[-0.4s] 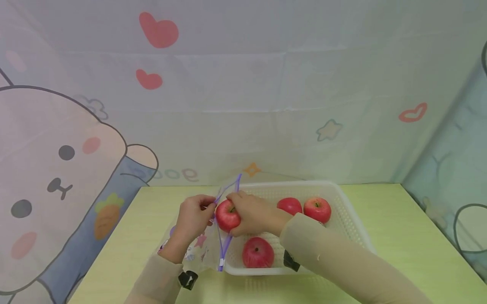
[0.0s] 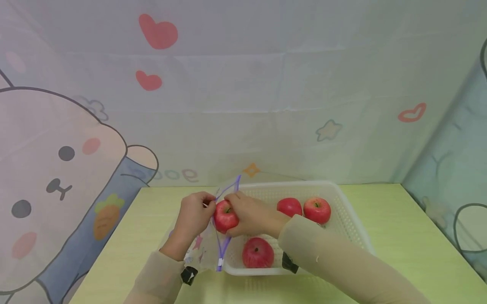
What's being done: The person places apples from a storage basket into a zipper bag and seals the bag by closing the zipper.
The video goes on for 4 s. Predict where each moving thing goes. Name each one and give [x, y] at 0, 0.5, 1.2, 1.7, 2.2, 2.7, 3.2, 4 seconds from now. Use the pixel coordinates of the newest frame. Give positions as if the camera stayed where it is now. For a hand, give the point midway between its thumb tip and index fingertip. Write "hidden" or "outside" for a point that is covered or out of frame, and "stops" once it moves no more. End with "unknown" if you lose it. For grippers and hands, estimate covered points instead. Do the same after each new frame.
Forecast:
left hand: [216, 198] [215, 196] [216, 194] [216, 191] [214, 187] [214, 185] [214, 182] unknown

